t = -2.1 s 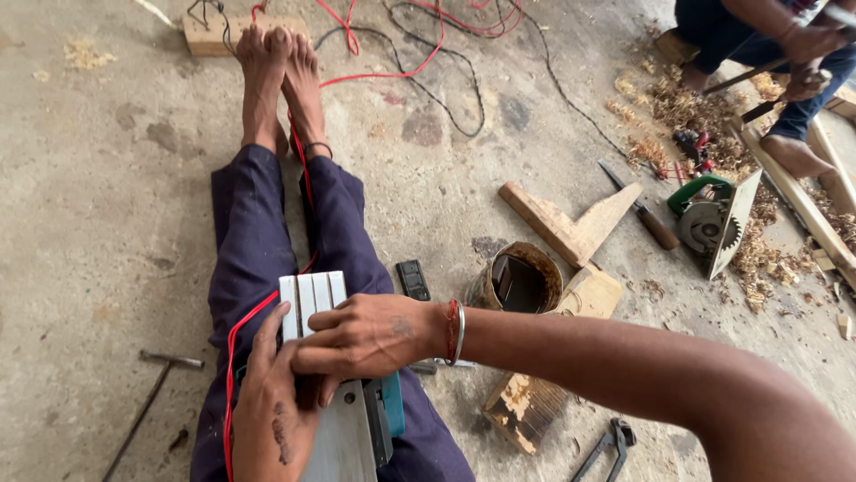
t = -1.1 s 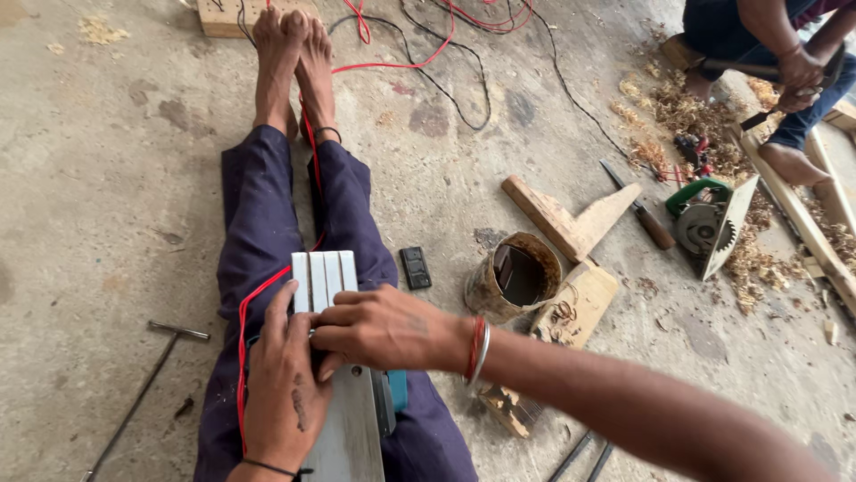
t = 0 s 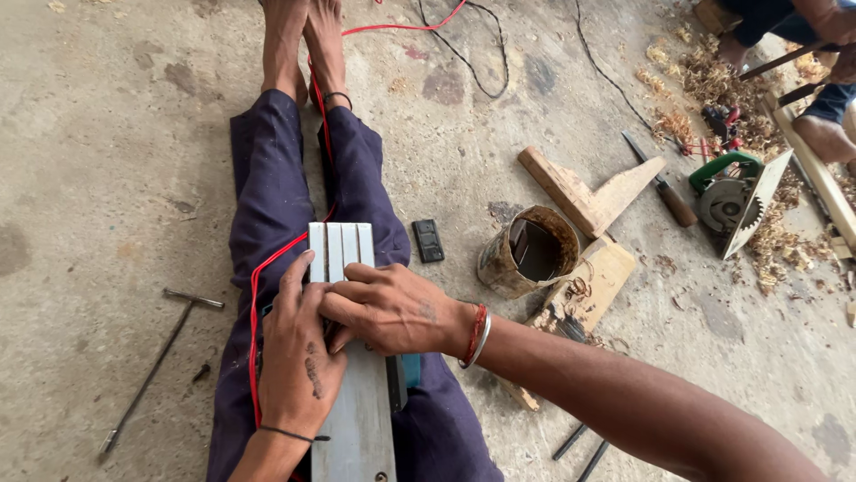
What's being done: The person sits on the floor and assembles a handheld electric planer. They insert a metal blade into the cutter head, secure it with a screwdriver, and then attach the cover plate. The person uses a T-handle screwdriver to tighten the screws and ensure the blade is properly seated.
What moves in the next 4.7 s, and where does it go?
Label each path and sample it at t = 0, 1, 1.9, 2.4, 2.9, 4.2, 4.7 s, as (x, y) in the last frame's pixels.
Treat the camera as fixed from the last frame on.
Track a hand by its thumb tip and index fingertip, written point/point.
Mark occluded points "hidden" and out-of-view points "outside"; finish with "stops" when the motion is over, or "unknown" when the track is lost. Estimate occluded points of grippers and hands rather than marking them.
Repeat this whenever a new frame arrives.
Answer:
small metal screwdriver: hidden hidden hidden (383, 295) (375, 290) (387, 295) (429, 263)
left hand: (339, 337)/(328, 290) (340, 317)/(334, 280) (364, 299)/(375, 283) (347, 306)/(356, 286) (356, 302)/(356, 284) (187, 328)/(190, 320) (188, 347)/(177, 329)
right hand: (334, 352)/(334, 312) (341, 342)/(327, 308) (401, 287)/(362, 301) (410, 280)/(382, 296) (408, 322)/(378, 309) (398, 315)/(402, 302) (443, 269)/(442, 262)

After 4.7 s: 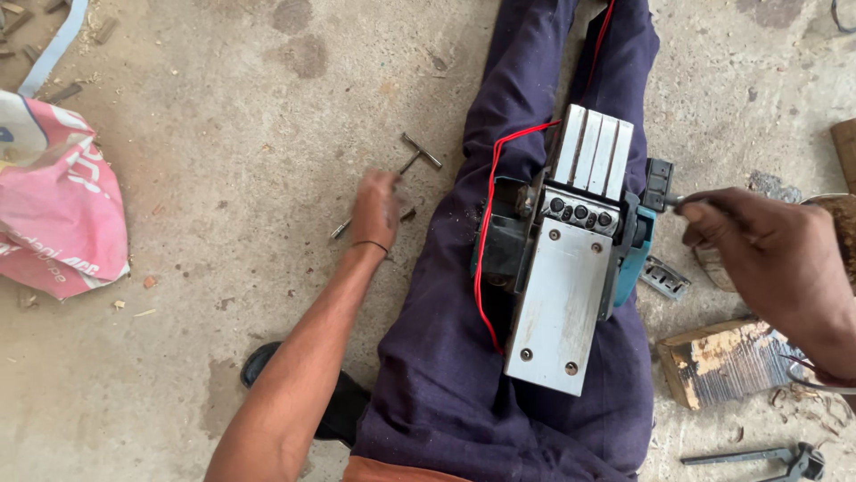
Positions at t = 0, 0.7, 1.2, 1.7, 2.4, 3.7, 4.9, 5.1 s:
teal and silver electric planer: (568, 250) (568, 250) (568, 250) (565, 254) (530, 264) (515, 263) (562, 258) (561, 256)
long T-handle wrench: (381, 191) (379, 78) (688, 112) (698, 164) (571, 185) (524, 176) hidden hidden
small metal screwdriver: (677, 204) (641, 342) hidden hidden hidden hidden hidden hidden
left hand: (407, 188)/(404, 170) (382, 102)/(390, 97) (652, 156)/(643, 163) (623, 191)/(647, 176) (533, 200)/(549, 181) (512, 187)/(517, 171) (587, 211)/(597, 206) (602, 207)/(611, 189)
right hand: (695, 217)/(692, 209) (633, 333)/(620, 323) (702, 210)/(702, 168) (704, 173)/(691, 117) (585, 214)/(600, 180) (565, 198)/(581, 162) (722, 249)/(629, 207) (721, 236)/(633, 203)

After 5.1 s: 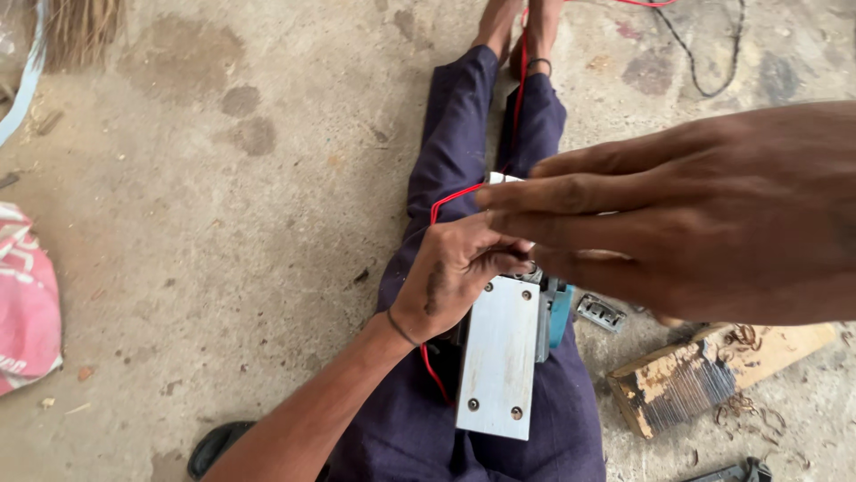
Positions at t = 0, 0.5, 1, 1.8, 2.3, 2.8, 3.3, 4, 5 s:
long T-handle wrench: hidden (574, 285) (561, 276) (538, 300) (542, 291) (537, 290) (532, 289) (370, 169) (313, 263)
perforated metal blade cover plate: (601, 313) (601, 313) (601, 313) (601, 313) (601, 313) (601, 313) (601, 313) (601, 313) (630, 294)
left hand: (523, 259)/(529, 243) (527, 262)/(531, 250) (525, 265)/(532, 252) (535, 286)/(534, 278) (531, 277)/(535, 272) (529, 274)/(537, 271) (517, 278)/(530, 274) (375, 181)/(386, 185) (500, 233)/(485, 201)
right hand: (610, 279)/(537, 257) (604, 294)/(562, 257) (613, 349)/(553, 262) (570, 413)/(545, 329) (563, 402)/(541, 308) (540, 403)/(523, 303) (522, 404)/(506, 298) (660, 197)/(676, 152) (627, 299)/(623, 287)

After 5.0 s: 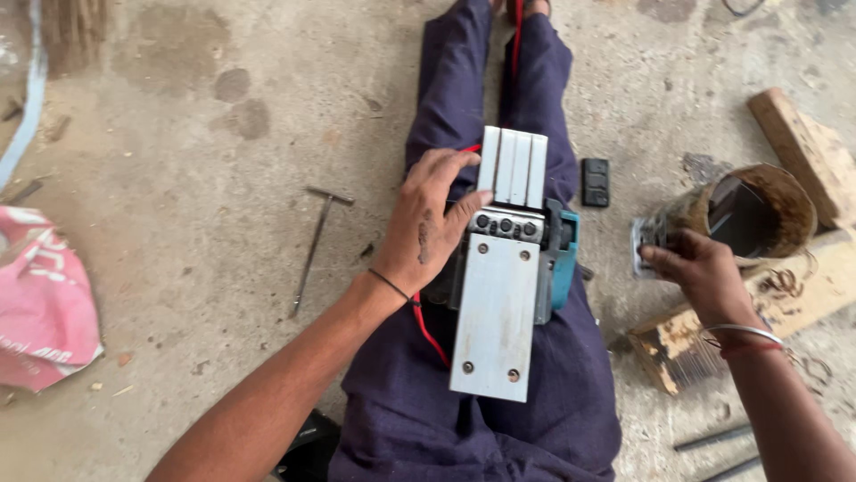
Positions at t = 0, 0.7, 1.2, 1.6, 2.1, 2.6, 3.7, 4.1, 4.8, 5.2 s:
perforated metal blade cover plate: (649, 246) (615, 232) (568, 214) (566, 219) (580, 209) (595, 209) (478, 221) (499, 221) stops
left hand: (491, 193)/(476, 160) (496, 222)/(477, 152) (504, 212)/(476, 155) (506, 229)/(484, 154) (509, 220)/(490, 167) (495, 219)/(481, 154) (443, 198)/(447, 202) (476, 219)/(464, 215) (484, 215)/(473, 217) (483, 216)/(471, 215)
right hand: (645, 253)/(642, 240) (620, 243)/(610, 230) (577, 214)/(565, 200) (572, 222)/(561, 205) (590, 211)/(581, 203) (631, 201)/(597, 203) (500, 242)/(495, 207) (511, 242)/(508, 208) (506, 242)/(508, 209) (502, 242)/(505, 209)

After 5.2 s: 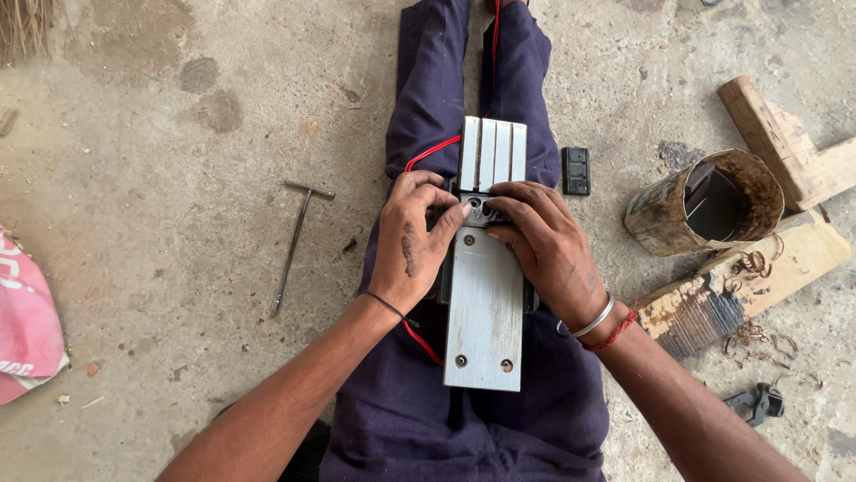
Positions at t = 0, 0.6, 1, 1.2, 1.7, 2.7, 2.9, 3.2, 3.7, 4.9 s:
left hand: (469, 206)/(456, 206) (462, 207)/(455, 204) (457, 211)/(454, 201) (457, 213)/(457, 202) (455, 213)/(453, 201) (454, 213)/(454, 203) (459, 212)/(456, 203) (395, 163)/(399, 148) (362, 230)/(362, 224) (361, 204)/(361, 196)
right hand: (489, 233)/(491, 199) (491, 233)/(488, 212) (533, 228)/(539, 210) (535, 228)/(544, 208) (530, 228)/(532, 213) (530, 223)/(532, 210) (531, 226)/(531, 212) (557, 214)/(557, 202) (592, 207)/(590, 200) (483, 257)/(484, 234)

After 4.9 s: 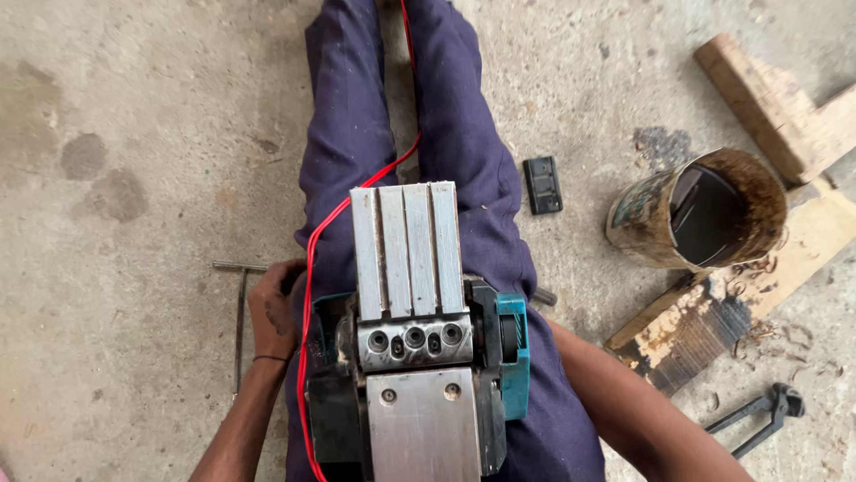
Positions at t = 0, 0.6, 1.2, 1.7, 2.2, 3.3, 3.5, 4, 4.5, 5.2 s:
teal and silver electric planer: (417, 382) (417, 382) (417, 382) (417, 382) (417, 382) (433, 377) (435, 369) (432, 376) (429, 384) (432, 384)
perforated metal blade cover plate: (415, 341) (415, 341) (415, 341) (415, 341) (415, 341) (436, 310) (436, 305) (432, 310) stops
small dark bolt: hidden hidden (265, 256) (350, 272) (438, 320) (411, 317) (408, 318) (398, 326) (385, 327) hidden
small dark bolt: hidden hidden hidden (569, 247) (470, 303) (460, 295) (458, 285) (458, 285) (459, 288) (451, 289)
left hand: (307, 269)/(306, 257) (305, 275)/(304, 267) (263, 252)/(260, 244) (351, 268)/(371, 234) (423, 297)/(465, 290) (416, 310)/(421, 295) (407, 308)/(413, 291) (402, 314)/(401, 293) (384, 321)/(385, 297) (385, 319)/(387, 288)
right hand: (456, 294)/(455, 264) (494, 266)/(484, 238) (532, 269)/(519, 248) (581, 236)/(579, 217) (482, 305)/(478, 281) (464, 297)/(478, 275) (455, 288)/(498, 274) (458, 295)/(494, 273) (458, 295)/(484, 269) (448, 293)/(476, 270)

